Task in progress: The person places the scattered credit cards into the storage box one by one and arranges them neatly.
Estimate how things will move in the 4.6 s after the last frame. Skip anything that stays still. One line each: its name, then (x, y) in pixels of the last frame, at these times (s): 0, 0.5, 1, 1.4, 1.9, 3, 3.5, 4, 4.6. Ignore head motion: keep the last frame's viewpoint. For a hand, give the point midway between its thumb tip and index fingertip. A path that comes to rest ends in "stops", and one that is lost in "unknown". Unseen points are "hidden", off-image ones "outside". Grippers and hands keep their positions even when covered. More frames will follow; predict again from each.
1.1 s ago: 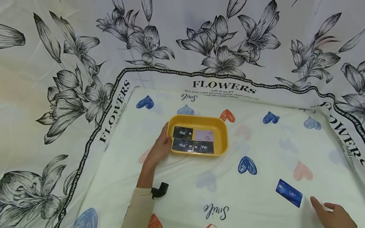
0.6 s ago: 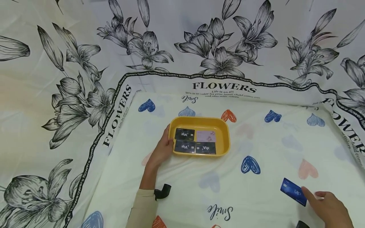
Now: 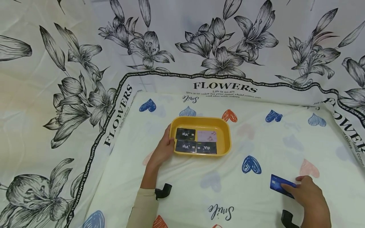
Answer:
blue credit card: (283, 186) (273, 180) (268, 171) (253, 144) (219, 130) (206, 134) stops
right hand: (290, 187) (278, 179) (277, 170) (260, 144) (224, 129) (209, 130) stops

